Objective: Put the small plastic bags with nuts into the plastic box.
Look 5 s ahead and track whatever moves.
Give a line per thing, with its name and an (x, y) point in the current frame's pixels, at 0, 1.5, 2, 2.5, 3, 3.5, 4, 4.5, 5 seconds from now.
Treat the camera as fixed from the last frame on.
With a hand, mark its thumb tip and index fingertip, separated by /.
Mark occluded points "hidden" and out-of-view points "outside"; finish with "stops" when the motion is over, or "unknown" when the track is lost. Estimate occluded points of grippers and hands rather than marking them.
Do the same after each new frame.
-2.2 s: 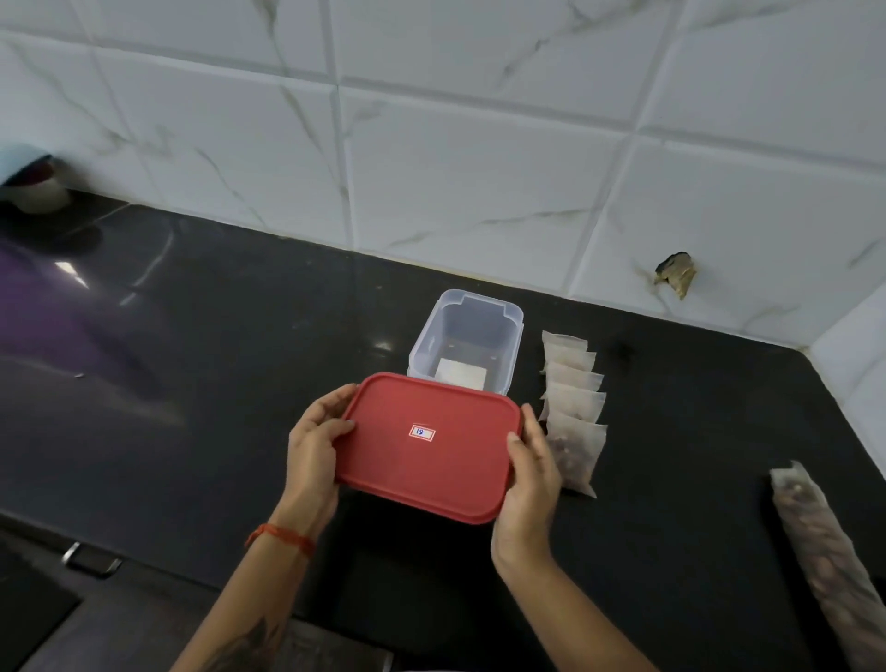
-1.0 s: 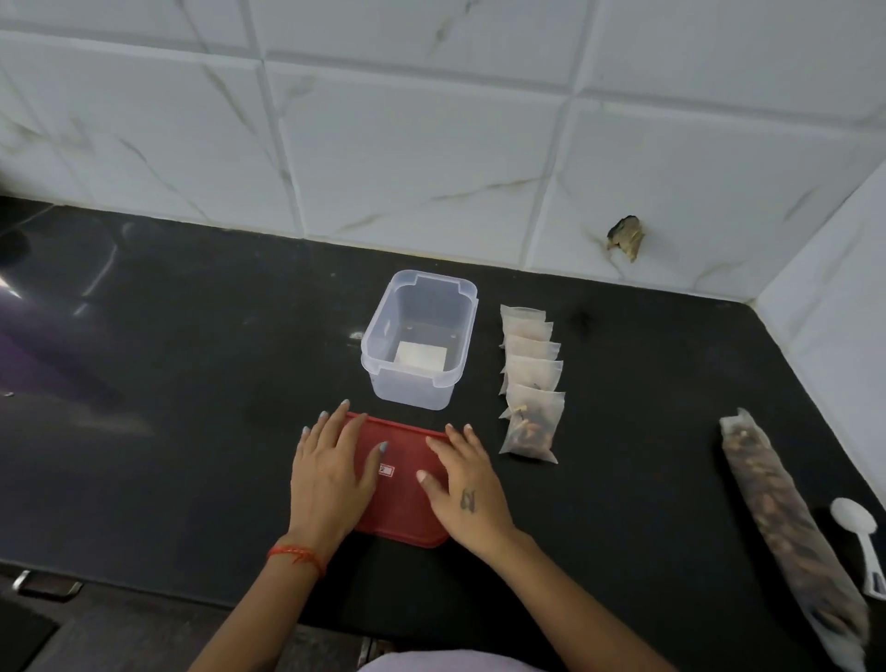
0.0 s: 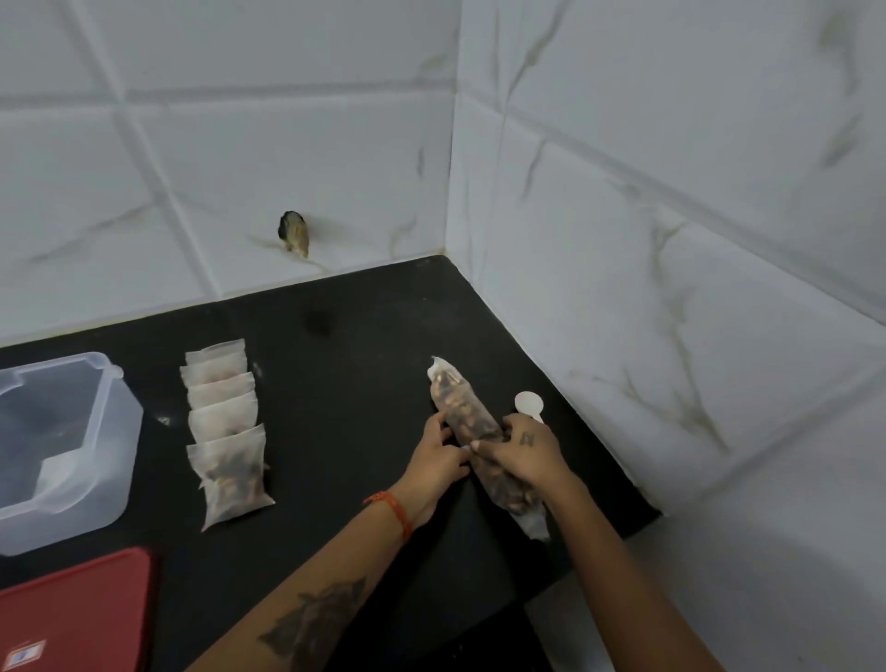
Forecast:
long plastic bag of nuts: (482, 443) outside outside outside outside outside outside outside outside
left hand: (474, 453)/(460, 411) outside outside (36, 398)/(18, 372) (52, 423)/(59, 378) (69, 451)/(72, 392) (73, 454)/(80, 388) (67, 391)/(23, 333) (194, 470)/(158, 421)
right hand: (472, 443)/(499, 443) outside outside (17, 459)/(41, 413) (51, 444)/(64, 436) (54, 467)/(59, 438) (54, 474)/(56, 431) (64, 422)/(72, 366) (248, 468)/(277, 423)

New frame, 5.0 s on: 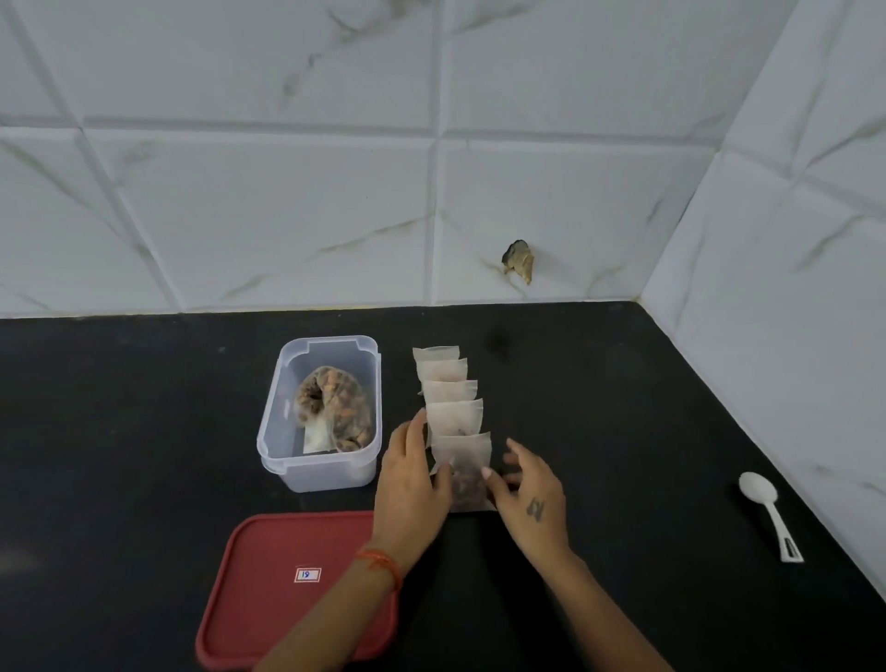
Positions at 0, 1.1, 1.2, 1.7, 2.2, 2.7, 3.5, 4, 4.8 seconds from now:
pair of small nut bags: (460, 454) (458, 432) (440, 407) (314, 370) (323, 377) (325, 385) (337, 364) stops
pair of small nut bags: (447, 381) (447, 381) (447, 381) (447, 381) (447, 381) (447, 381) (448, 404) (445, 382) (373, 361)
left hand: (447, 460)/(424, 409) (449, 434)/(440, 427) (438, 412)/(430, 408) (318, 377)/(314, 374) (340, 401)/(326, 347) (340, 409)/(331, 358) (432, 433)/(427, 390) (430, 403)/(427, 381) (356, 384)/(353, 350)
right hand: (482, 471)/(504, 436) (478, 431)/(480, 420) (465, 412)/(468, 397) (344, 366)/(349, 353) (345, 403)/(335, 347) (336, 412)/(331, 355) (476, 418)/(476, 398) (463, 395)/(464, 381) (392, 381)/(406, 342)

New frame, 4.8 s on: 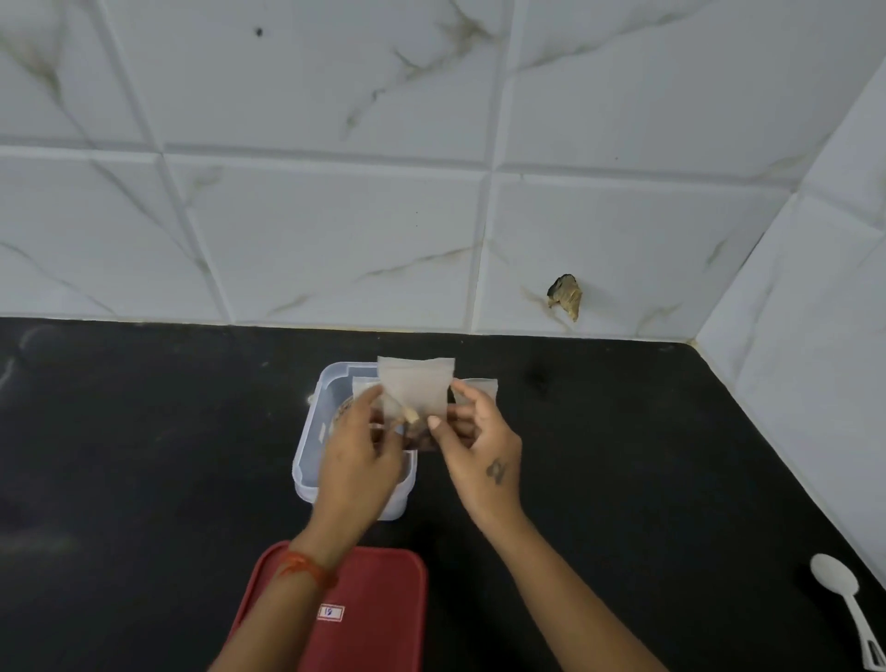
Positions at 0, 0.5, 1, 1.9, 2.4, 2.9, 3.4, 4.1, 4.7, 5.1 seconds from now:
red plastic lid: (339, 614) (339, 614) (339, 614) (339, 614) (339, 614) (339, 614) (339, 614) (339, 614) (325, 632) (331, 629)
pair of small nut bags: (415, 399) (374, 440) (376, 452) (350, 468) stops
single small nut bag: (480, 389) (480, 389) (480, 389) (476, 399) (486, 382) (358, 417) (360, 434) (347, 459) stops
left hand: (396, 419)/(395, 384) (360, 459)/(352, 408) (377, 456)/(368, 415) (476, 412)/(462, 393) (467, 407)/(471, 382) (350, 448)/(352, 412) (375, 440)/(362, 395) (316, 453)/(301, 407) (278, 580)/(257, 544) (266, 588)/(264, 533)
right hand: (433, 419)/(449, 379) (398, 456)/(394, 426) (378, 454)/(373, 410) (492, 403)/(494, 389) (497, 412)/(501, 381) (385, 434)/(379, 400) (379, 438)/(373, 395) (434, 438)/(426, 411) (391, 564)/(424, 518) (394, 574)/(411, 526)

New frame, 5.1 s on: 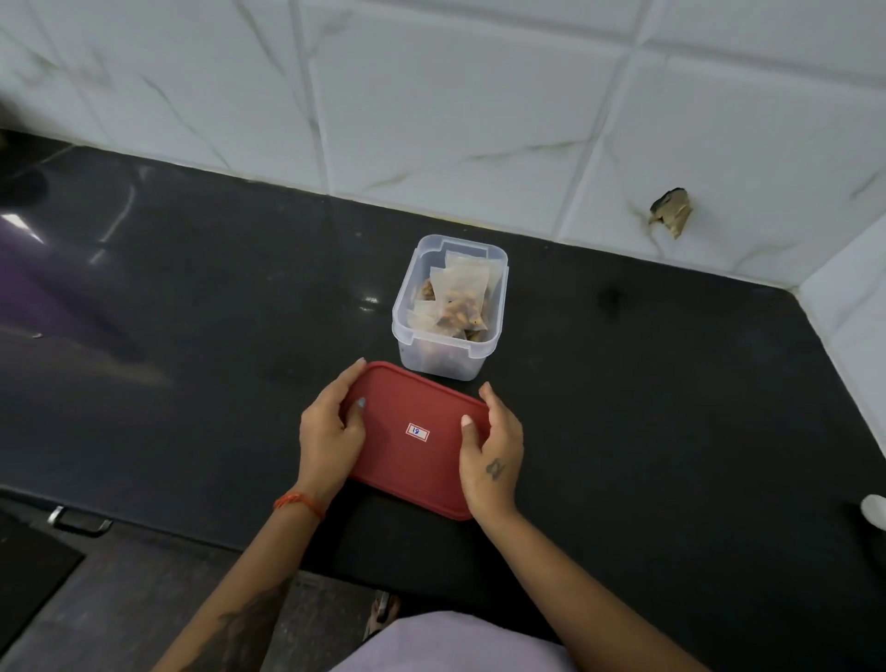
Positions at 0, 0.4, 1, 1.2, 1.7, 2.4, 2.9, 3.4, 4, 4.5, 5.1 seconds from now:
red plastic lid: (415, 438) (445, 354) (468, 252) (459, 261) (452, 283) (452, 290) (452, 294) (455, 295) (454, 298) (448, 302) (436, 293)
left hand: (361, 402)/(364, 359) (393, 290)/(401, 255) (429, 201)/(414, 177) (427, 214)/(424, 198) (420, 232)/(421, 224) (467, 260)/(445, 221) (465, 265)/(455, 229) (469, 262)/(457, 226) (475, 256)/(470, 221) (500, 281)/(516, 246) (622, 257)/(627, 234)
right hand: (466, 418)/(485, 385) (512, 334)/(508, 318) (524, 272)/(530, 258) (503, 274)/(511, 267) (494, 303)/(508, 287) (463, 312)/(494, 281) (456, 322)/(483, 292) (461, 329)/(484, 293) (462, 325)/(487, 289) (473, 326)/(483, 299) (644, 308)/(644, 284)

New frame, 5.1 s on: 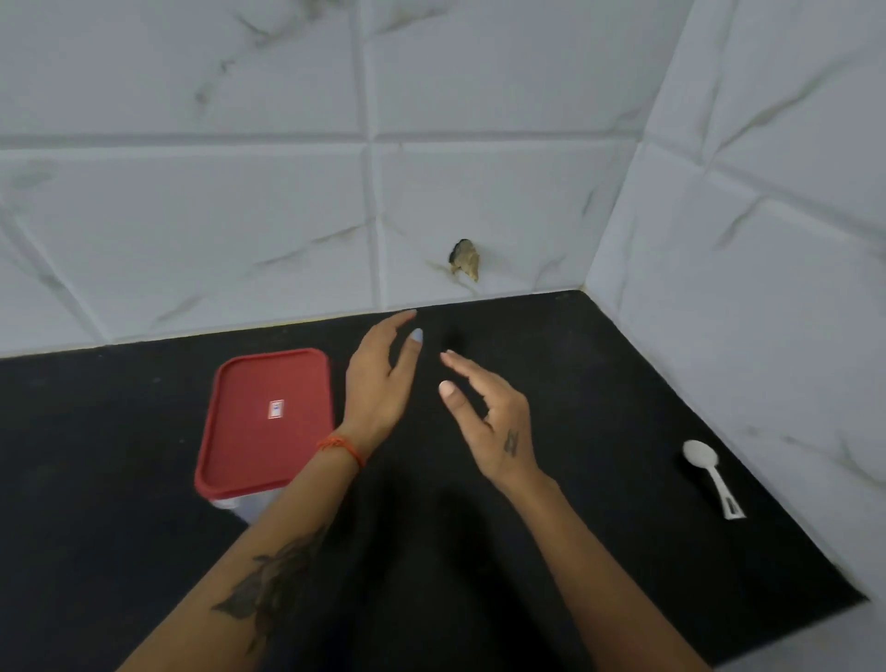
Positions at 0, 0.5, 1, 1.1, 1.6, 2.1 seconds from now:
white plastic spoon: (713, 474) (720, 468) (692, 465) (672, 457) (483, 418) (391, 430)
left hand: (415, 334)/(414, 310) (654, 453)/(641, 428) (681, 484)/(698, 478) (663, 479)/(675, 469) (483, 451)/(488, 434) (390, 455)/(397, 440)
right hand: (445, 382)/(442, 354) (708, 460)/(717, 442) (701, 482)/(694, 471) (678, 472)/(674, 463) (490, 437)/(484, 424) (401, 451)/(394, 436)

